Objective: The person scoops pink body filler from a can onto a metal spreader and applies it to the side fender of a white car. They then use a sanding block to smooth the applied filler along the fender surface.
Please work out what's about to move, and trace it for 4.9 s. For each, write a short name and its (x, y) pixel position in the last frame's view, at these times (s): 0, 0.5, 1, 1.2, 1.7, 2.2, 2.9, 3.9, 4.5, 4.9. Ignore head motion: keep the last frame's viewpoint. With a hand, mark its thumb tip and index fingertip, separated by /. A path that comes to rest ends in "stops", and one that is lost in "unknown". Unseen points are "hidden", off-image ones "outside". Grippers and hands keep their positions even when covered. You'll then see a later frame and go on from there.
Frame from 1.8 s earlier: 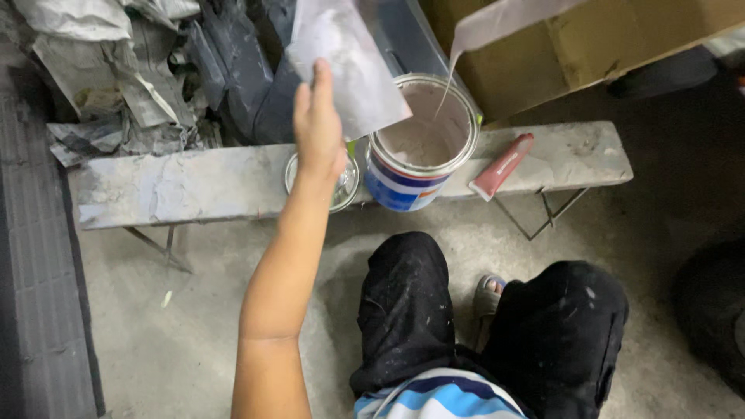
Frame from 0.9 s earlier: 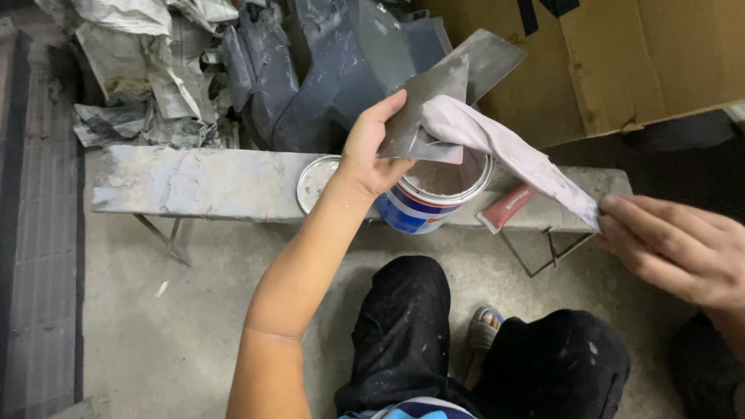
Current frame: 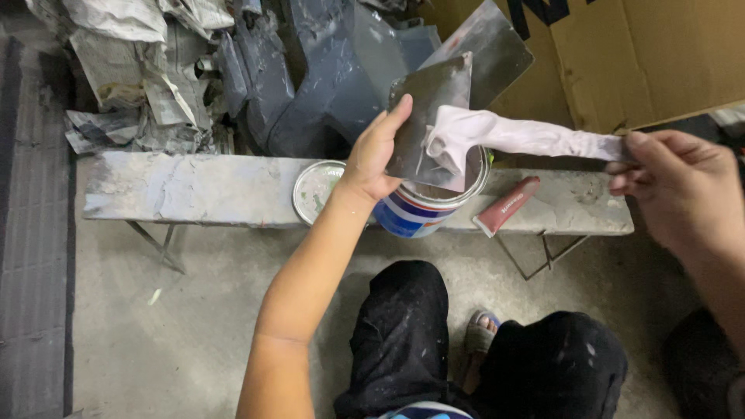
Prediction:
metal spreader plate: (431, 120) (426, 124) (390, 107) (393, 99) (401, 106) (403, 101) (465, 86) (594, 275) (543, 279) (560, 288)
metal spreader plate: (495, 49) (464, 48) (416, 38) (433, 46) (428, 44) (440, 44) (520, 42) (682, 310) (638, 338) (637, 332)
long filler-coated putty knife: (559, 140) (618, 104) (598, 115) (507, 153) (464, 157) stops
red hardener tube: (506, 206) (506, 206) (506, 206) (506, 206) (509, 198) (520, 181) (515, 194) stops
left hand: (406, 94)/(431, 96) (402, 101)/(421, 102) (369, 89)/(380, 88) (370, 84)/(380, 85) (379, 92)/(387, 88) (382, 87)/(395, 85) (441, 65)/(455, 67) (599, 267)/(598, 274) (539, 261)/(549, 269) (546, 272)/(555, 278)
right hand: (642, 142)/(626, 152) outside/(726, 144) (709, 116)/(690, 143) (578, 138)/(567, 148) (496, 198)/(534, 186) (510, 188)/(510, 184) (567, 215)/(578, 193) (664, 346)/(657, 300) (623, 346)/(642, 335) (636, 363)/(623, 324)

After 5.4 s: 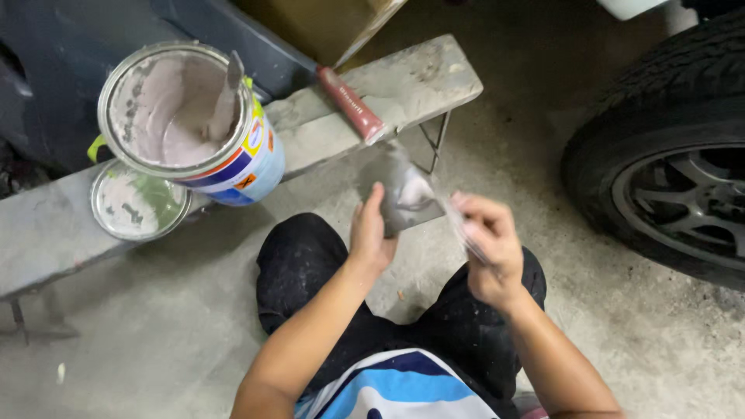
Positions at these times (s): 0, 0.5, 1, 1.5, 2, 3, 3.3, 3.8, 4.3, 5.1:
metal spreader plate: (398, 189) (355, 171) (362, 169) (367, 173) (358, 175) (364, 182) (382, 203) (385, 212) (337, 218) (412, 207)
metal spreader plate: (456, 223) (458, 245) (415, 244) (404, 238) (414, 250) (491, 221) (446, 232) (410, 130) (338, 143) (434, 155)
red hardener tube: (350, 105) (350, 105) (350, 105) (350, 105) (350, 105) (350, 105) (350, 105) (350, 105) (353, 98) (497, 190)
left hand: (374, 184)/(387, 178) (348, 154)/(359, 164) (350, 154)/(361, 167) (358, 160)/(365, 179) (352, 159)/(359, 172) (339, 173)/(359, 164) (358, 199)/(371, 190) (360, 212)/(376, 207) (309, 217)/(318, 197) (394, 196)/(403, 190)
right hand: (473, 232)/(468, 213) (476, 238)/(465, 209) (439, 244)/(426, 217) (429, 236)/(409, 208) (435, 244)/(416, 216) (491, 239)/(505, 206) (460, 256)/(435, 236) (426, 140)/(418, 131) (357, 98)/(363, 92) (490, 213)/(474, 195)

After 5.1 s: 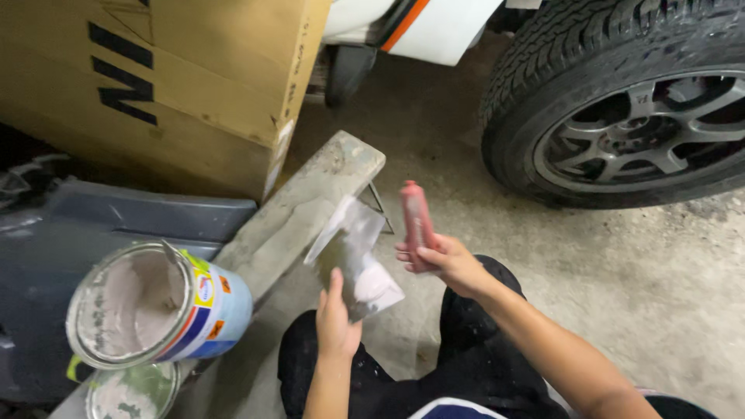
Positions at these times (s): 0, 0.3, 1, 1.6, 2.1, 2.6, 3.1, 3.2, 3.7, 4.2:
metal spreader plate: (355, 274) (379, 249) (387, 250) (406, 257) (418, 263) (419, 264) (384, 267) (352, 277) (245, 286) (328, 206)
metal spreader plate: (353, 222) (384, 200) (393, 197) (405, 201) (415, 206) (415, 207) (375, 206) (338, 210) (219, 224) (328, 130)
red hardener tube: (418, 226) (459, 245) (462, 237) (454, 235) (476, 234) (480, 233) (446, 220) (425, 220) (321, 216) (235, 212)
left hand: (333, 273)/(342, 262) (358, 250)/(366, 240) (366, 248)/(375, 237) (386, 254)/(399, 246) (401, 256)/(414, 249) (403, 258)/(418, 252) (367, 269)/(381, 256) (331, 280)/(342, 264) (224, 293)/(229, 275) (299, 198)/(316, 192)
right hand: (419, 249)/(403, 238) (460, 265)/(446, 249) (464, 248)/(448, 238) (458, 245)/(440, 211) (447, 247)/(444, 239) (448, 248)/(452, 243) (442, 216)/(430, 204) (412, 198)/(404, 188) (243, 206)/(246, 190) (435, 265)/(443, 252)

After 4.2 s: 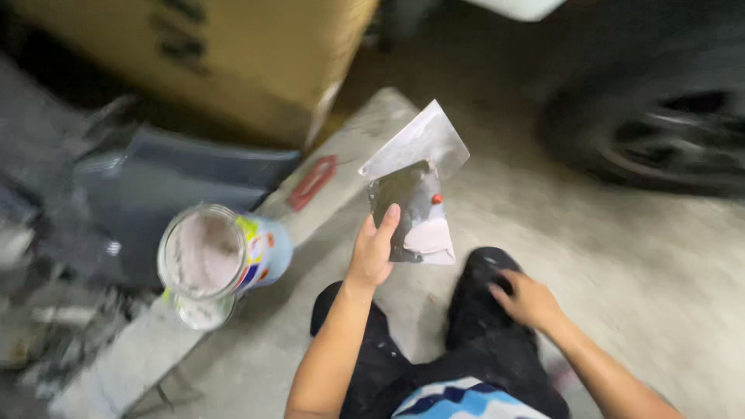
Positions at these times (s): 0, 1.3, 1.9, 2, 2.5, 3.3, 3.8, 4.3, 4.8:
metal spreader plate: (412, 214) hidden hidden hidden hidden hidden hidden outside hidden

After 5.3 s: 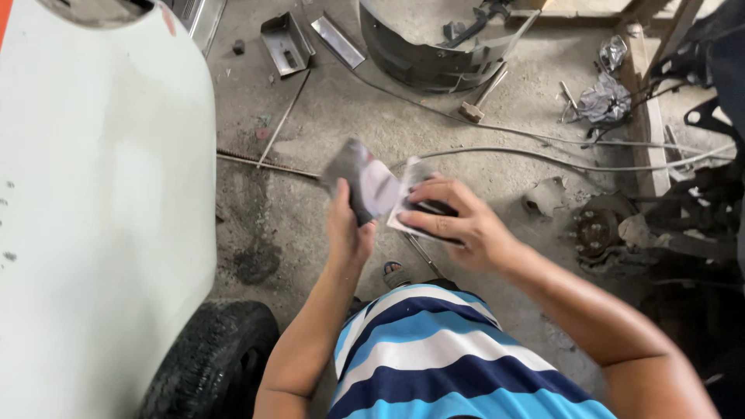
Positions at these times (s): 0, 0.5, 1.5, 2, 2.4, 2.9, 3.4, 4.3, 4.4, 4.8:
metal spreader plate: (359, 182) (372, 201) (309, 214) (296, 221) (273, 222) (303, 236) (279, 229) (291, 211) (292, 209) (284, 222)
metal spreader plate: (421, 204) (425, 156) (366, 164) (338, 182) (352, 228) (345, 198) (359, 236) (354, 172) (352, 187) (357, 236)
left hand: (341, 181)/(360, 167) (360, 200)/(370, 225) (279, 221)/(294, 207) (284, 224)/(308, 222) (253, 235)/(272, 228) (277, 245)/(295, 230) (262, 241)/(277, 230) (271, 222)/(284, 203) (279, 223)/(298, 211) (269, 228)/(286, 234)
right hand: (438, 237)/(402, 224) (447, 189)/(399, 172) (389, 186)/(336, 196) (358, 210)/(309, 224) (375, 257)/(328, 272) (363, 222)/(324, 225) (382, 263)/(336, 274) (376, 220)/(320, 222) (375, 213)/(323, 219) (377, 257)/(332, 274)

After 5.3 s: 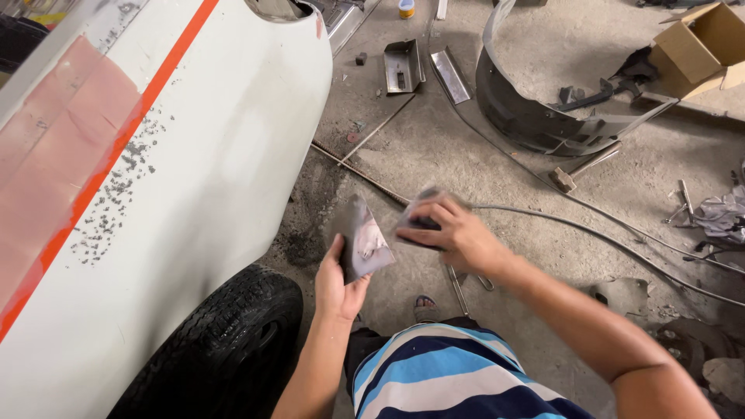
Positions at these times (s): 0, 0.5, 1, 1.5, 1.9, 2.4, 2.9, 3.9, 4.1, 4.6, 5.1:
metal spreader plate: (361, 239) (335, 220) (382, 220) (379, 229) (348, 213) (374, 236) (340, 220) (339, 204) (381, 222) (363, 217) (368, 207)
metal spreader plate: (426, 216) (422, 246) (467, 188) (433, 203) (427, 247) (440, 212) (429, 244) (421, 231) (403, 251) (427, 204) (411, 229)
left hand: (338, 238)/(358, 231) (321, 232)/(328, 228) (357, 219)/(371, 210) (367, 227)/(384, 230) (324, 220)/(334, 216) (349, 236)/(370, 227) (327, 230)/(334, 226) (326, 217)/(333, 211) (354, 217)/(374, 209) (348, 220)/(361, 210) (364, 216)/(381, 230)
right hand: (433, 247)/(394, 234) (430, 285)/(389, 277) (473, 224)/(423, 208) (441, 233)/(394, 228) (434, 282)/(393, 275) (441, 239)/(405, 226) (443, 276)/(395, 275) (444, 268)/(400, 260) (408, 255)/(382, 247) (436, 232)/(390, 228) (427, 260)/(383, 257)

